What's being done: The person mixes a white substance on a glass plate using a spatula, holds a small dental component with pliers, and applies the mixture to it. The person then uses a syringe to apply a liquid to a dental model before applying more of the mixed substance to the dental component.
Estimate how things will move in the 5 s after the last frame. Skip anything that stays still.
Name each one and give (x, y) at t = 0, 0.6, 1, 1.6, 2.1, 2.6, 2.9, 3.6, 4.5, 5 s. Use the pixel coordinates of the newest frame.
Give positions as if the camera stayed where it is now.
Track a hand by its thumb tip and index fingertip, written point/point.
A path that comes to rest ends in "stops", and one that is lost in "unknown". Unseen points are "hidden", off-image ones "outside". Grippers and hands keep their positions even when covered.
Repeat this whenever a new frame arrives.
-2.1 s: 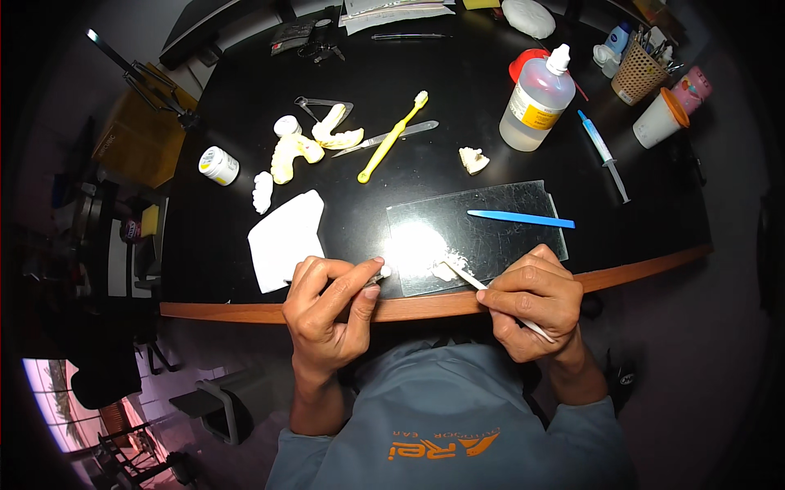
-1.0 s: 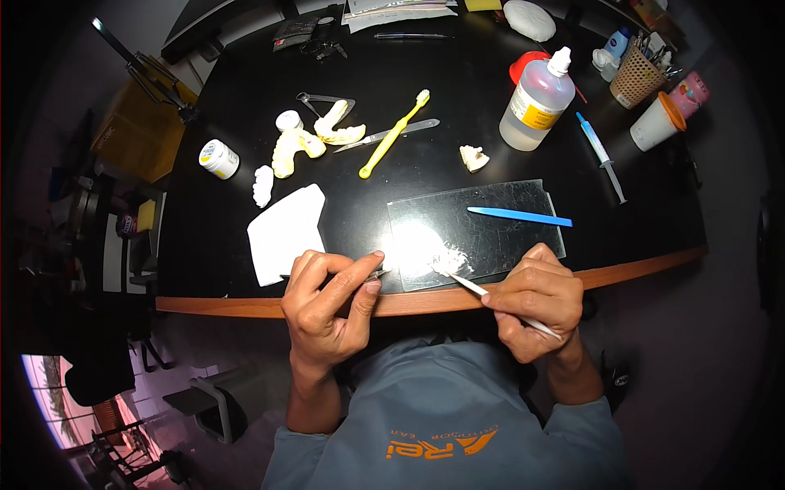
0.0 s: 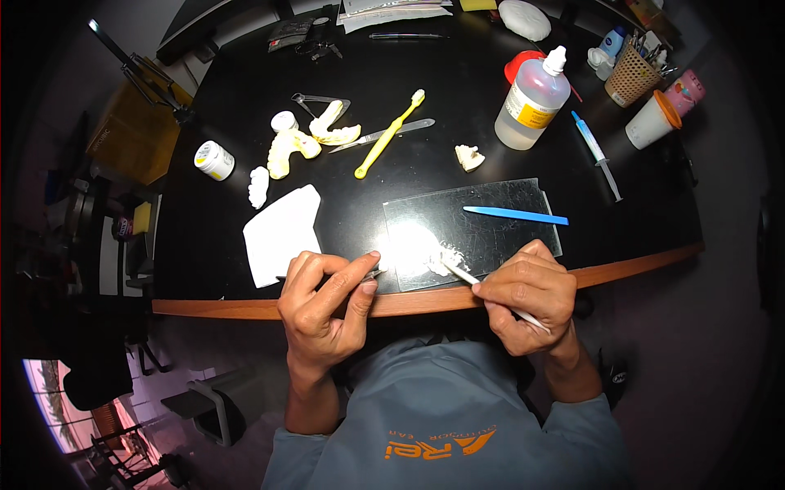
white dental spatula: (486, 289) (484, 286) (488, 291) (487, 289) (487, 287) (493, 288) (471, 311) (453, 316) (454, 316) (492, 288)
metal locking tweezers: (368, 276) (369, 275) (369, 275) (370, 276) (370, 275) (368, 277) (365, 279) (366, 281) (365, 281) (339, 307)
small dental crown: (384, 265) (385, 264) (386, 264) (387, 265) (387, 264) (385, 266) (384, 269) (386, 272) (385, 272) (351, 292)
left hand: (371, 279)/(370, 256) (370, 277)/(370, 255) (370, 278)/(371, 256) (372, 279)/(372, 256) (372, 279)/(372, 256) (372, 280)/(372, 257) (372, 283)/(369, 262) (375, 283)/(368, 269) (373, 283)/(366, 267) (348, 305)/(350, 288)
right hand: (500, 300)/(485, 291) (495, 295)/(482, 287) (497, 298)/(484, 292) (495, 297)/(482, 289) (497, 297)/(482, 291) (499, 301)/(483, 292) (471, 317)/(466, 313) (455, 323)/(448, 320) (456, 323)/(447, 321) (496, 302)/(490, 292)

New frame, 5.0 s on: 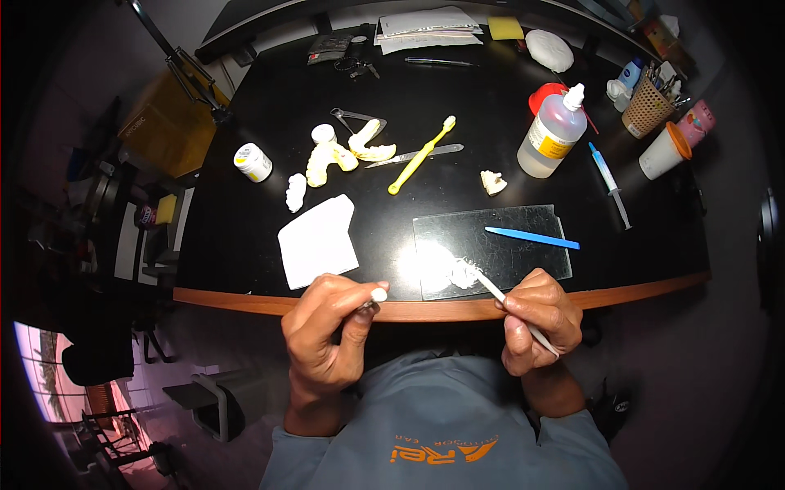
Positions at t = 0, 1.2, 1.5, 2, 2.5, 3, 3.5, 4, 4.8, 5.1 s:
white dental spatula: (507, 301) (500, 305) (498, 306) (504, 307) (501, 307) (463, 350) (458, 353) (459, 351) (487, 328) (487, 326)
metal locking tweezers: (367, 307) (384, 328) (384, 332) (388, 338) (388, 335) (388, 339) (389, 338) (389, 339) (373, 325) (365, 313)
small dental crown: (379, 295) (391, 318) (389, 323) (394, 330) (393, 327) (393, 332) (395, 331) (394, 331) (372, 303) (364, 290)
left hand: (376, 307)/(379, 291) (392, 322)/(394, 302) (393, 323)/(394, 304) (399, 325)/(395, 305) (400, 327)/(392, 302) (403, 329)/(392, 305) (406, 329)/(393, 305) (406, 328)/(394, 306) (386, 324)/(392, 310) (374, 311)/(385, 301)
right hand: (509, 315)/(505, 304) (503, 315)/(498, 302) (501, 314)/(496, 302) (509, 318)/(501, 306) (507, 318)/(498, 306) (466, 374)/(469, 357) (459, 375)/(460, 362) (457, 384)/(460, 359) (494, 345)/(492, 332) (496, 339)/(493, 328)

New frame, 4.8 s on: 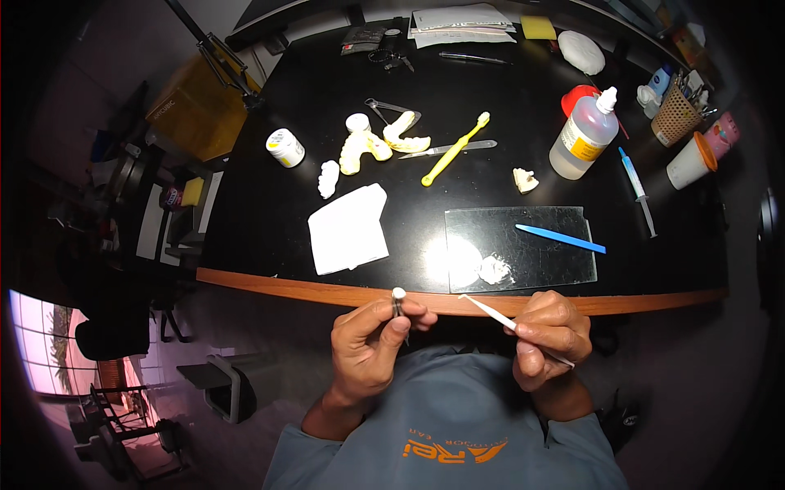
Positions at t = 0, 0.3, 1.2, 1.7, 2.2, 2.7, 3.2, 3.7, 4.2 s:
white dental spatula: (512, 325) (511, 323) (522, 294) (515, 306) (503, 310) (508, 315) stops
metal locking tweezers: (399, 315) (392, 302) (419, 298) (422, 293) (422, 289) (432, 295) (433, 293) hidden hidden
small dental crown: (399, 293) (392, 279) (436, 262) (455, 269) (451, 270) (456, 275) (457, 276) hidden hidden
left hand: (411, 314)/(419, 301) (401, 300)/(412, 291) (427, 280)/(440, 294) (429, 273)/(443, 306) (426, 273)/(440, 307) (434, 286)/(445, 309) (433, 285)/(445, 311) unknown
right hand: (517, 342)/(515, 329) (518, 336)/(517, 325) (525, 311)/(523, 295) (515, 319)/(516, 308) (501, 322)/(501, 313) (509, 325)/(509, 320) (502, 326)/(504, 320) (503, 325)/(504, 321) (503, 329)/(506, 327)

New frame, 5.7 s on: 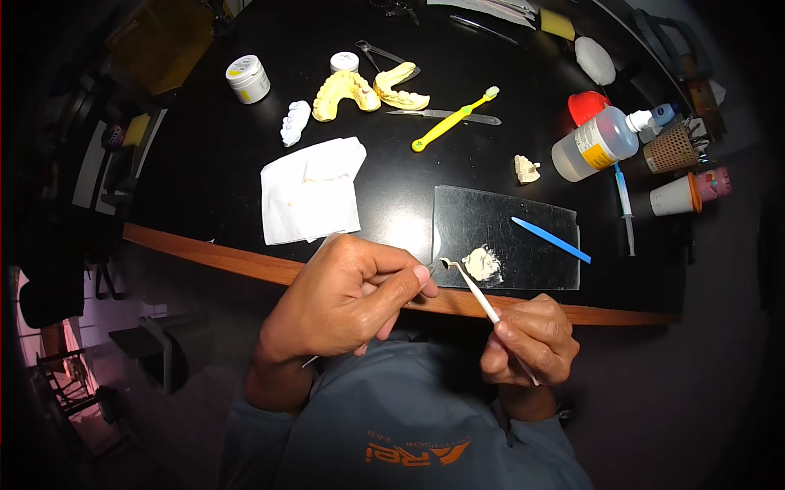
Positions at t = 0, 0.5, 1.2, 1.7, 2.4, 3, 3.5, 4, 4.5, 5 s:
white dental spatula: (493, 316) (493, 318) (491, 316) (490, 317) (498, 315) (492, 314) (520, 310) (521, 310) (495, 362) (545, 338)
metal locking tweezers: (424, 272) (425, 272) hidden hidden (413, 293) (413, 300) (421, 270) (415, 250) (435, 307) (454, 314)
small dental crown: (445, 261) (446, 262) hidden hidden (454, 261) (454, 262) (453, 242) (435, 216) (412, 219) (409, 233)
right hand: (483, 329)/(494, 325) (482, 330)/(493, 329) (477, 327)/(490, 325) (474, 330)/(487, 328) (485, 330)/(497, 327) (475, 332)/(491, 326) (517, 329)/(524, 321) (520, 326)/(526, 317) (439, 395)/(461, 391) (459, 379)/(498, 377)

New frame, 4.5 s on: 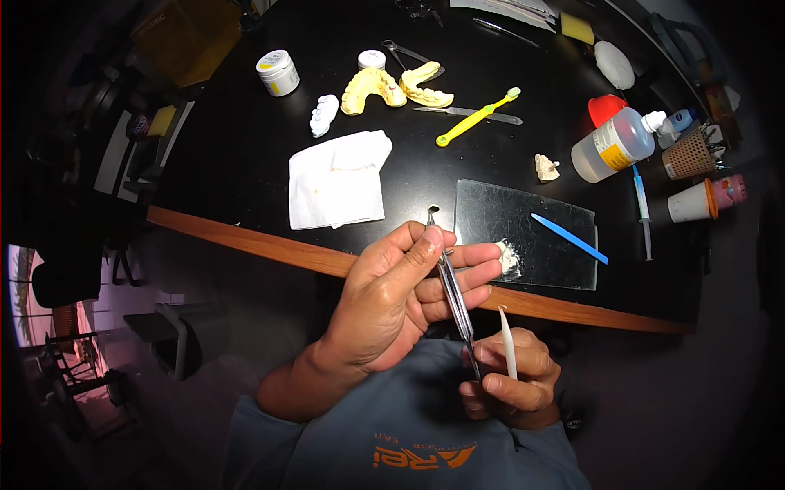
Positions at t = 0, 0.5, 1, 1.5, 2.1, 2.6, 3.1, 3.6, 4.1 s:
white dental spatula: (510, 355) (561, 328) (525, 328) (598, 310) (620, 252) (559, 262) (548, 264) (554, 266) (575, 248)
metal locking tweezers: (454, 296) (472, 302) (444, 303) (507, 303) (357, 279) (353, 232) (354, 233) (343, 241) (425, 334)
small dental crown: (434, 209) (432, 221) (432, 220) (479, 233) (447, 279) (429, 271) (427, 275) (425, 278) (452, 237)
left hand: (428, 227)/(451, 238) (398, 232)/(459, 252) (374, 231)/(444, 253) (443, 310)/(437, 288) (419, 283)/(422, 257) (396, 252)/(398, 236) (386, 253)/(396, 235) (375, 254)/(385, 232) (445, 306)/(457, 289)
right hand: (452, 387)/(475, 382) (474, 368)/(513, 365) (444, 410)/(473, 380) (511, 386)/(541, 362) (646, 354)/(601, 278) (572, 304)/(571, 261) (556, 303)/(558, 264) (550, 299)/(558, 272) (537, 271)/(569, 239)

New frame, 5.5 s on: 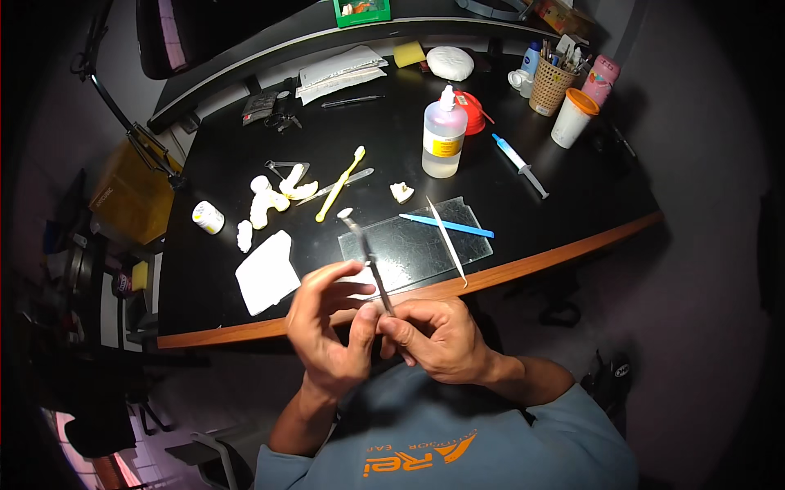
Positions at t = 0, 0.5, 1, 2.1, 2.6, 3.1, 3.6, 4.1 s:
metal locking tweezers: (377, 279) (320, 157) (347, 170) (368, 169) (364, 174) (354, 156) (331, 163) (343, 171)
small dental crown: (345, 213) (325, 120) (356, 135) (383, 134) (380, 139) (367, 122) (343, 120) (363, 138)
syringe with blue gel: (520, 164) (520, 164) (520, 164) (518, 161) (522, 163) (495, 188) (416, 177) (437, 180)
small plaster tooth model: (401, 192) (401, 192) (390, 196) (384, 198) (379, 199) stops
left hand: (367, 298)/(353, 265) (336, 167)/(328, 193) (371, 210)/(344, 200) (389, 200)/(379, 178) (382, 206)/(368, 185) (377, 187)/(355, 197) (362, 164)/(358, 185) (365, 199)/(350, 183)
right hand: (383, 321)/(377, 336) (416, 187)/(408, 174) (395, 193)/(388, 183) (522, 163)/(521, 153) (521, 173)/(527, 161) (507, 196)/(501, 182) (423, 187)/(418, 169) (451, 186)/(444, 172)

